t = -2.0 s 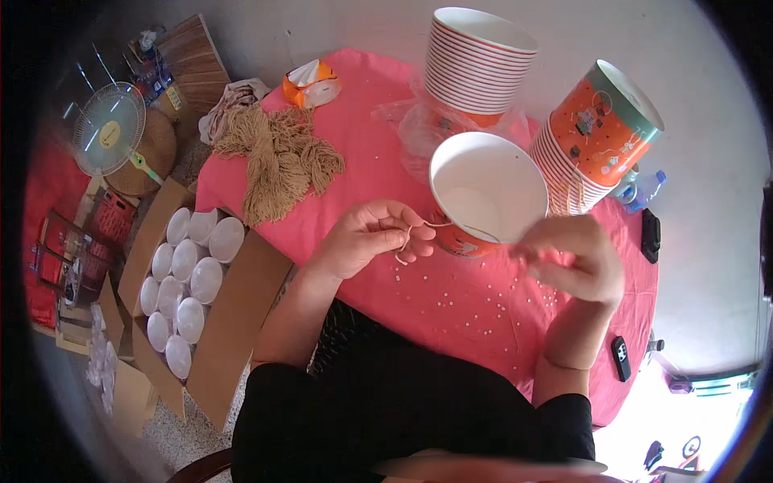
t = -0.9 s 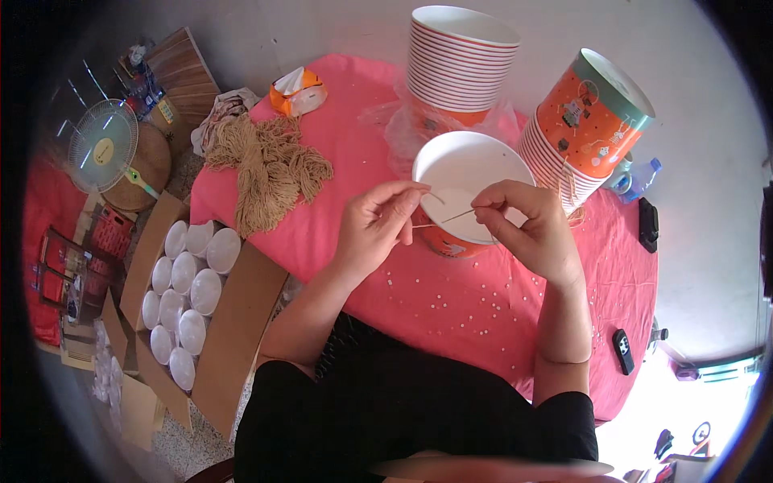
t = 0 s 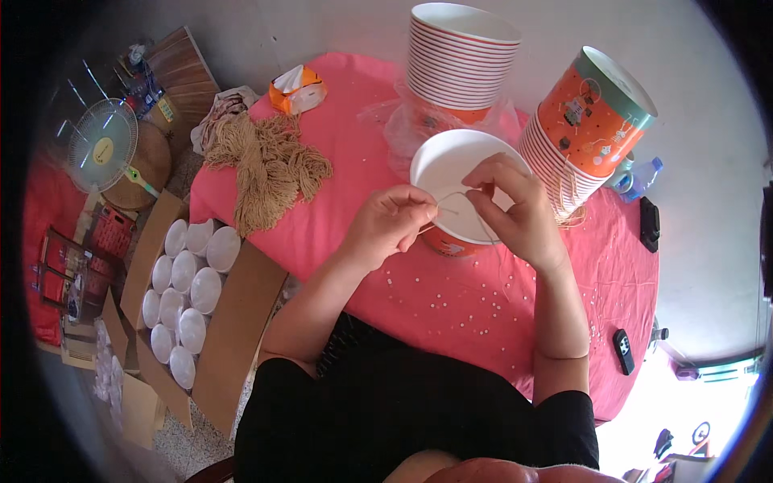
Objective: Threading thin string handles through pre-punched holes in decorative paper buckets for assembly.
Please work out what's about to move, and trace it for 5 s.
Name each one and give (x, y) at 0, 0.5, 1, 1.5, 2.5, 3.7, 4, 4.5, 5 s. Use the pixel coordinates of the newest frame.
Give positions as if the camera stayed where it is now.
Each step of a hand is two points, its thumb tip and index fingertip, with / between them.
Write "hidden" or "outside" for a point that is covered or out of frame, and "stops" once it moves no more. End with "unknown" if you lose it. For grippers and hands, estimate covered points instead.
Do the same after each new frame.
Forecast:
thin tan twine string: (455, 194) (450, 207) (449, 219) (442, 221) (446, 234) (444, 221) (445, 218) (449, 217) (442, 220)
left hand: (430, 208)/(437, 214) (432, 210)/(438, 216) (438, 230)/(444, 232) (436, 230)/(441, 222) (437, 231)/(436, 229) (434, 224)/(435, 211) (432, 224)/(432, 220) stops
right hand: (473, 196)/(471, 186) (468, 213)/(471, 202) (467, 225)/(468, 215) (454, 228)/(456, 216) (455, 228)/(458, 230) (453, 228)/(459, 219) (460, 227)/(464, 217) (470, 227)/(473, 210) (459, 228)/(463, 218)

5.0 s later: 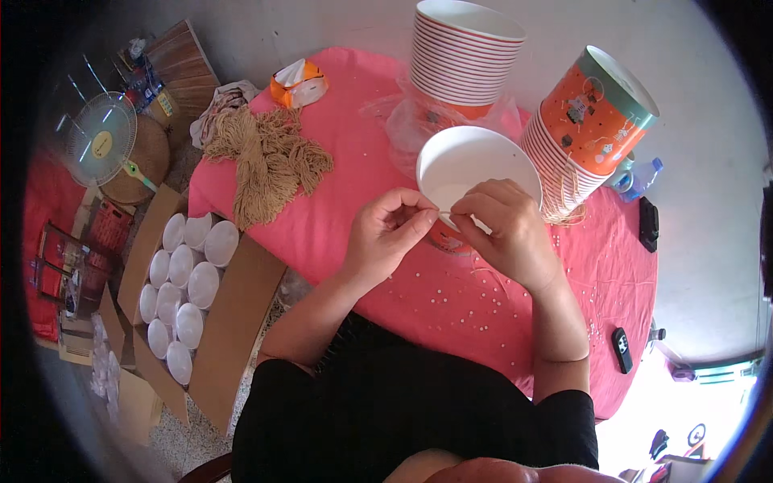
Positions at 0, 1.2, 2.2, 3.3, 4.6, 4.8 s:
thin tan twine string: (444, 214) (472, 213) (460, 198) (459, 206) (491, 174) (497, 167)
left hand: (431, 214)/(432, 209) (463, 222)/(463, 211) (440, 209)/(440, 200) (433, 206)/(425, 195) (464, 244)/(469, 200) (474, 246)/(479, 237)
right hand: (461, 223)/(466, 213) (486, 221)/(488, 212) (488, 217)/(484, 190) (496, 215)/(493, 203) (511, 201)/(505, 188) (516, 198)/(513, 187)

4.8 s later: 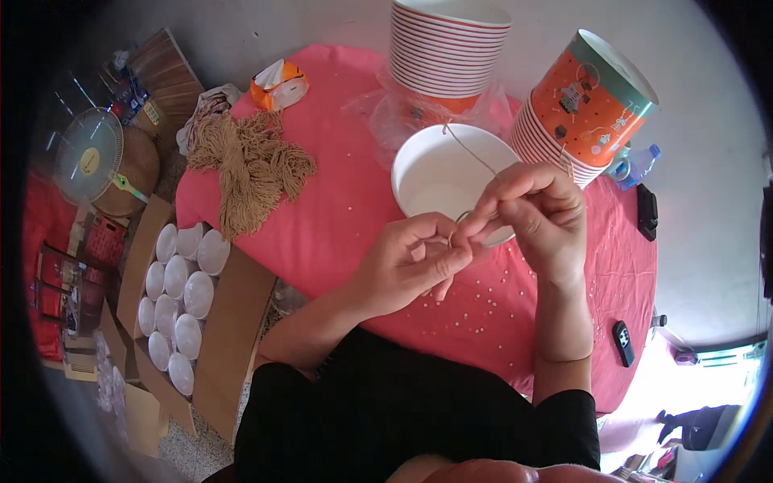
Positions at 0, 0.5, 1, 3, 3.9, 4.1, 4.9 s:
orange Halloween paper bucket: (457, 188) (457, 188) (457, 188) (485, 190) (471, 193) stops
thin tan twine string: (486, 167) (489, 178) (436, 186) (471, 172) (462, 179) (460, 183) (439, 229)
left hand: (464, 253)/(470, 242) (381, 228)/(398, 229) (433, 232)/(443, 234) (416, 263)/(432, 249) (412, 247)/(423, 232) (410, 234)/(417, 217) (386, 209)/(384, 202)
right hand: (508, 201)/(504, 189) (551, 142)/(546, 132) (448, 244)/(435, 209) (482, 261)/(485, 255) (469, 266)/(462, 258) (464, 266)/(456, 249) (462, 239)/(450, 222)

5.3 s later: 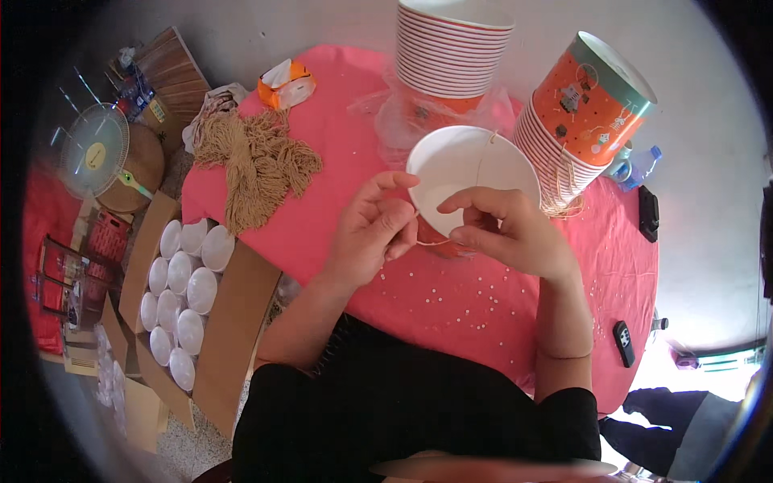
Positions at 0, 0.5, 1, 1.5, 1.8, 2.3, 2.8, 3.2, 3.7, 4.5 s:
thin tan twine string: (440, 243) (443, 221) (466, 218) (462, 214) (443, 217) (445, 221) (444, 223) (440, 226) (436, 223) (430, 223)
left hand: (401, 204)/(411, 181) (426, 222)/(433, 209) (448, 224)/(448, 213) (437, 223)/(437, 221) (428, 219)/(431, 219) (431, 231)/(432, 222) (425, 232)/(429, 227) (430, 230)/(432, 221) (430, 228)/(428, 220) (423, 221)/(424, 220)
right hand: (459, 238)/(448, 214) (456, 219)/(455, 214) (486, 222)/(472, 210) (476, 198)/(470, 180) (456, 228)/(454, 211) (462, 228)/(469, 216) (466, 224)/(470, 214) (444, 225)/(454, 216) (443, 225)/(455, 223) (439, 235)/(444, 225)

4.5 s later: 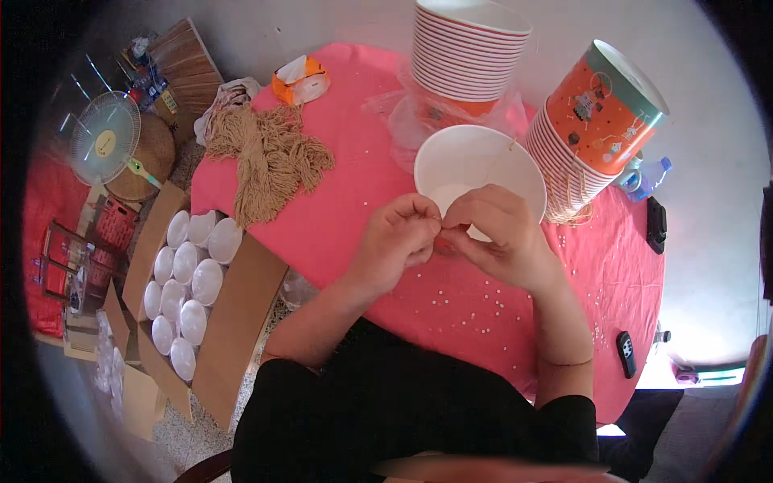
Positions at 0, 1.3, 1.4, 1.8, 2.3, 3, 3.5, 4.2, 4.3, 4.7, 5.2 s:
orange Halloween paper bucket: (475, 182) (475, 182) (475, 182) (475, 182) (475, 182) (452, 200) (523, 146) (618, 88) (610, 96) (608, 106) (605, 104)
thin tan twine string: (441, 225) (455, 222) (458, 224) (462, 217) (508, 206) (443, 173) (511, 159) (607, 145) (605, 152) (581, 165) (581, 165)
left hand: (434, 223)/(434, 222) (443, 228)/(445, 215) (448, 230)/(450, 218) (442, 229)/(441, 221) (443, 239)/(444, 227) (378, 185)/(377, 174) (397, 179)/(401, 175) (422, 207)/(423, 202) (422, 207)/(422, 202) (425, 213)/(426, 209) (430, 218)/(431, 213)
right hand: (449, 237)/(455, 227) (467, 236)/(471, 219) (465, 240)/(468, 221) (487, 234)/(485, 209) (569, 184)/(579, 177) (524, 261)/(525, 208) (611, 129)/(614, 118) (678, 80)/(679, 104) (667, 91)/(667, 113) (667, 88)/(657, 127) (641, 71)/(649, 66)

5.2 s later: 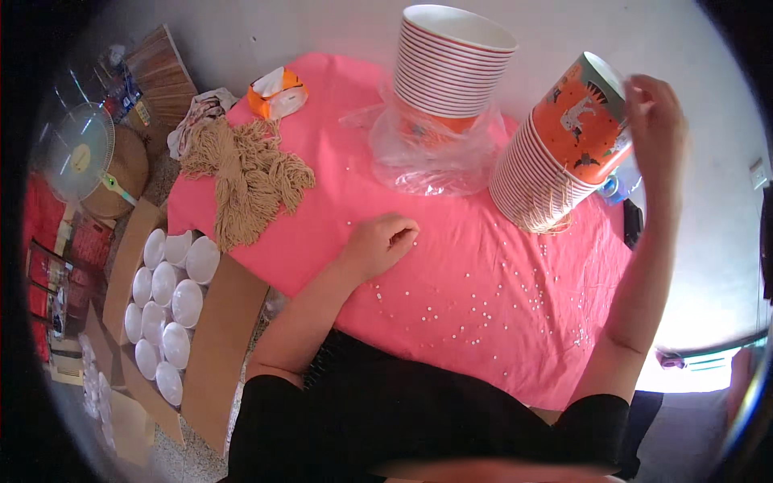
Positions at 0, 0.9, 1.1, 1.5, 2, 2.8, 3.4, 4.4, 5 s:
orange Halloween paper bucket: (459, 34) (455, 25) (455, 16) (528, 16) (433, 166) (458, 201) (448, 213) stops
left hand: (419, 233)/(418, 228) (417, 235)/(418, 229) (417, 235)/(416, 229) (389, 202)/(387, 189) (339, 184)/(386, 159) (389, 222)/(406, 187) (411, 255)/(390, 173) (419, 258)/(393, 171) (424, 264)/(396, 173)
right hand: (633, 91)/(640, 85) (479, 39)/(487, 38) (487, 15)/(494, 13) (601, 33)/(597, 18) (500, 217)/(508, 205) (515, 211)/(502, 194) (488, 240)/(482, 230) (492, 240)/(486, 232) (493, 253)/(486, 244)

